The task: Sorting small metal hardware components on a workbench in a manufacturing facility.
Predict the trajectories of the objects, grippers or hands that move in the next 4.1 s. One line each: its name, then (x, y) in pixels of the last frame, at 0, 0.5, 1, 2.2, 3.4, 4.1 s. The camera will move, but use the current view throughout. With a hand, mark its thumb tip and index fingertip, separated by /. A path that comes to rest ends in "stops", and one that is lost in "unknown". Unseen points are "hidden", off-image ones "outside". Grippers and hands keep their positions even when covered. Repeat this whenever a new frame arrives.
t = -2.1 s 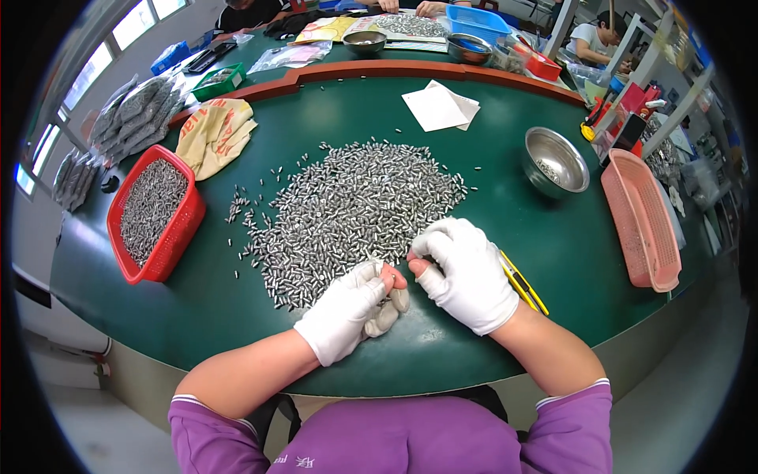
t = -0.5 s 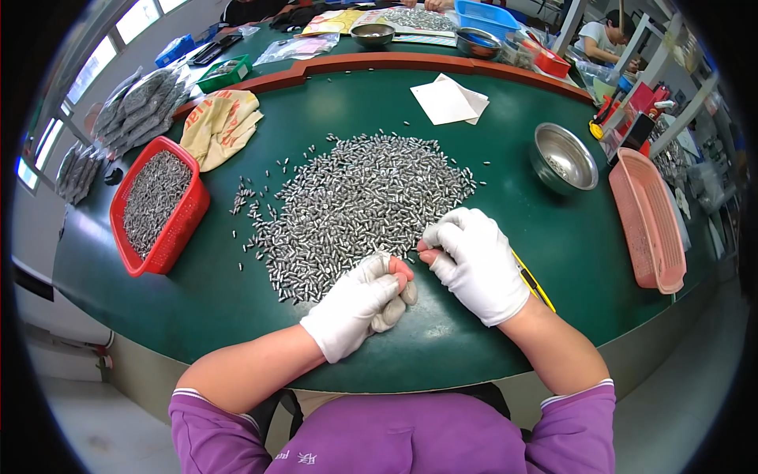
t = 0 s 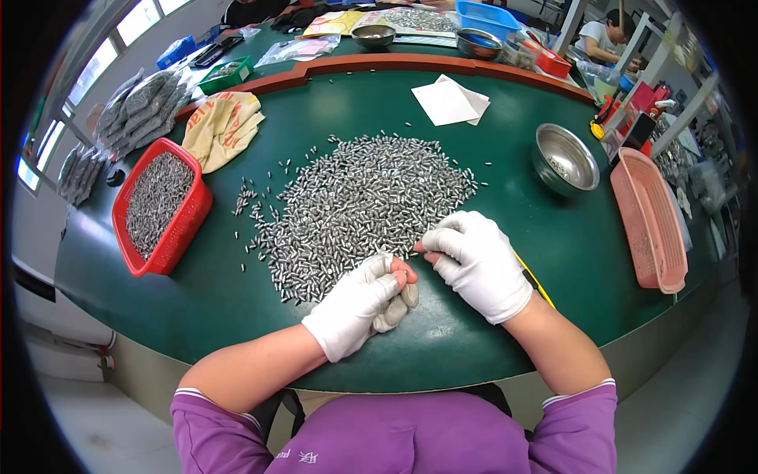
left hand: (403, 273)/(408, 277) (398, 272)/(410, 275) (407, 277)/(413, 269) (406, 275)/(415, 278) (328, 261)/(328, 243) (384, 306)/(378, 297)
right hand: (429, 258)/(424, 248) (427, 261)/(426, 252) (415, 275)/(421, 265) (421, 271)/(426, 259) (420, 255)/(428, 248) (408, 296)/(409, 283)

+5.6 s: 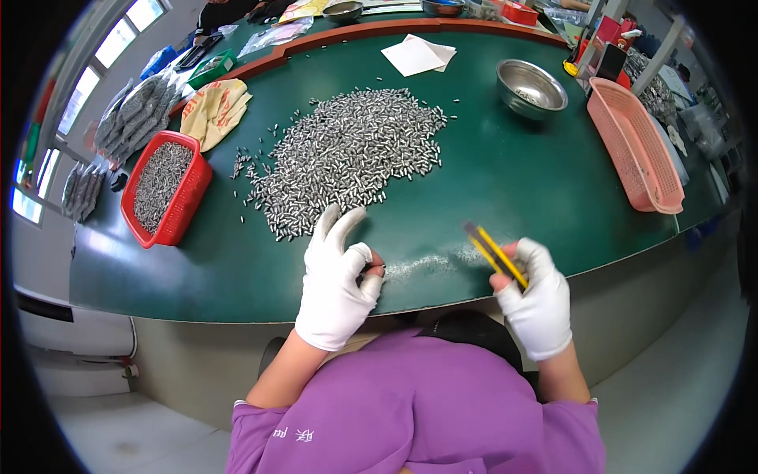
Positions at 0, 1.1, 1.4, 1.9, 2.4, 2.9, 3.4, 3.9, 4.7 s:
yellow utility knife: (499, 257) (412, 299) (410, 299) (416, 292) (495, 159) (515, 181) stops
small metal pin: (384, 268) (384, 282) (384, 284) (388, 279) hidden hidden hidden hidden hidden
left hand: (373, 269)/(370, 266) (370, 286)/(361, 282) (371, 287)/(362, 280) (371, 286)/(364, 279) (332, 147)/(337, 144) (351, 172)/(362, 169) (381, 200)/(383, 203) (374, 192)/(379, 202) (335, 163)/(335, 165)
right hand: (494, 275)/(507, 246) (441, 328)/(417, 288) (446, 330)/(418, 290) (455, 316)/(428, 278) (488, 188)/(477, 168) (400, 195)/(401, 189) (393, 205)/(392, 191) (396, 205)/(389, 192) (402, 163)/(400, 151)

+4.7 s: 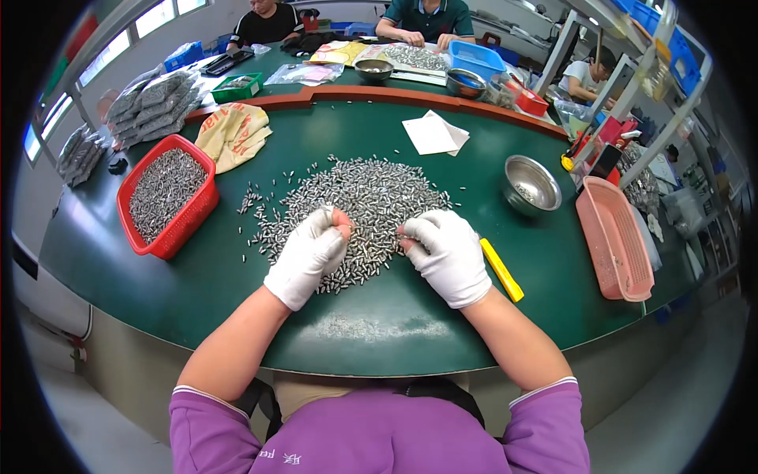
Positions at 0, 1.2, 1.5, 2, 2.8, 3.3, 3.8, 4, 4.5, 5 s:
yellow utility knife: (501, 269) (437, 363) (403, 358) (391, 358) (390, 355) (495, 262) (489, 270) stops
left hand: (348, 231)/(346, 231) (360, 340)/(361, 335) (360, 343)/(358, 339) (359, 345)/(356, 342) (356, 345)/(355, 341) (359, 273)/(351, 272) (359, 250)/(363, 243) (357, 249)/(363, 249) (375, 267)/(370, 273) (361, 254)/(372, 262)
right hand: (405, 241)/(406, 230) (438, 381)/(447, 338) (419, 388)/(408, 349) (415, 391)/(398, 354) (414, 389)/(397, 353) (503, 296)/(497, 265) (389, 271)/(395, 263) (389, 268)/(393, 262) (386, 274)/(387, 263) (382, 275)/(377, 261)

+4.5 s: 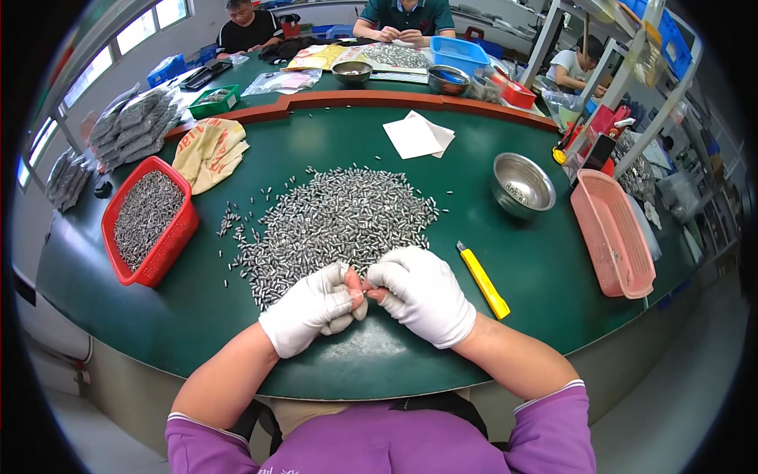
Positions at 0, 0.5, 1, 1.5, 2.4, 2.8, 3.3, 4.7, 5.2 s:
left hand: (360, 288)/(356, 294) (343, 276)/(356, 283) (344, 273)/(355, 279) (350, 274)/(358, 277) (335, 261)/(343, 256) (362, 281)/(359, 284) (359, 276)/(360, 283) (349, 274)/(358, 279) (330, 253)/(330, 255)
right hand: (373, 293)/(373, 282) (367, 296)/(362, 282) (371, 293)/(367, 279) (376, 288)/(366, 272) (376, 294)/(376, 286) (377, 284)/(381, 272) (375, 290)/(373, 277) (370, 288)/(370, 276) (388, 260)/(384, 252)

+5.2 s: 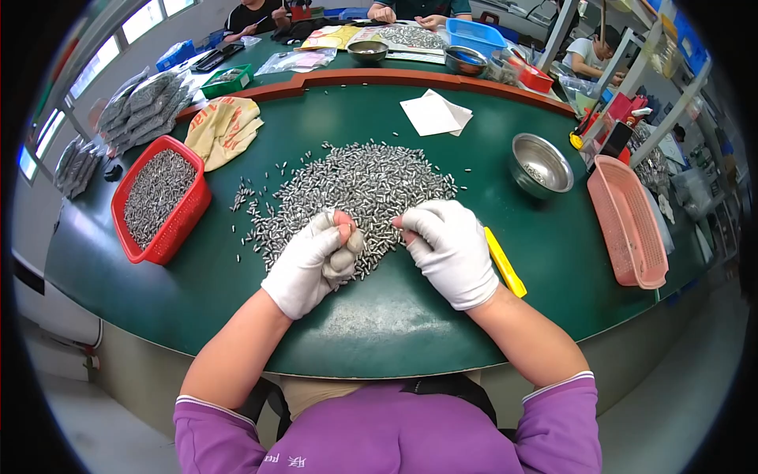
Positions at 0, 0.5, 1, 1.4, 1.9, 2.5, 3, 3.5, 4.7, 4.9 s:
yellow utility knife: (505, 262) (505, 262) (505, 262) (505, 262) (505, 262) (505, 262) (491, 249) (496, 257) (394, 353) (390, 352)
small metal pin: hidden hidden hidden (383, 262) (378, 256) (377, 254) (367, 313) (370, 327) (368, 333) (367, 334)
left hand: (347, 225)/(347, 228) (350, 225)/(355, 231) (363, 245)/(367, 238) (382, 261)/(382, 256) (371, 248)/(375, 250) (368, 245)/(365, 253) (364, 310)/(360, 306) (363, 331)/(360, 327) (354, 337)/(352, 334) (353, 339)/(351, 334)
right hand: (406, 235)/(403, 226) (395, 255)/(391, 249) (397, 251)/(397, 243) (387, 266)/(387, 249) (388, 260)/(387, 247) (387, 262)/(382, 248) (479, 252)/(483, 226) (499, 273)/(510, 262) (422, 387)/(403, 354) (423, 389)/(402, 353)

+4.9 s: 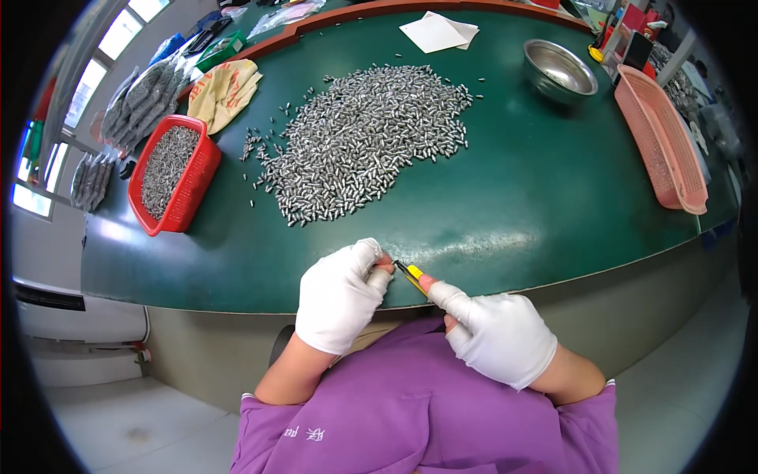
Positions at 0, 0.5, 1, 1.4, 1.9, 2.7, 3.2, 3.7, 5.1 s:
yellow utility knife: (418, 280) (418, 283) (528, 168) (544, 185) stops
small metal pin: (393, 263) (393, 266) (357, 238) hidden hidden hidden hidden hidden hidden
left hand: (378, 270)/(376, 265) (378, 273)/(376, 267) (358, 238)/(355, 238) (353, 129)/(358, 129) (358, 145)/(357, 139) (394, 172)/(395, 171) (394, 166)/(394, 166) (387, 161)/(391, 162) (386, 164)/(391, 160)
right hand: (458, 321)/(431, 279) (453, 324)/(431, 281) (549, 216)/(533, 177) (427, 189)/(423, 181) (401, 190)/(402, 179) (401, 172)/(401, 156) (406, 170)/(408, 154) stops

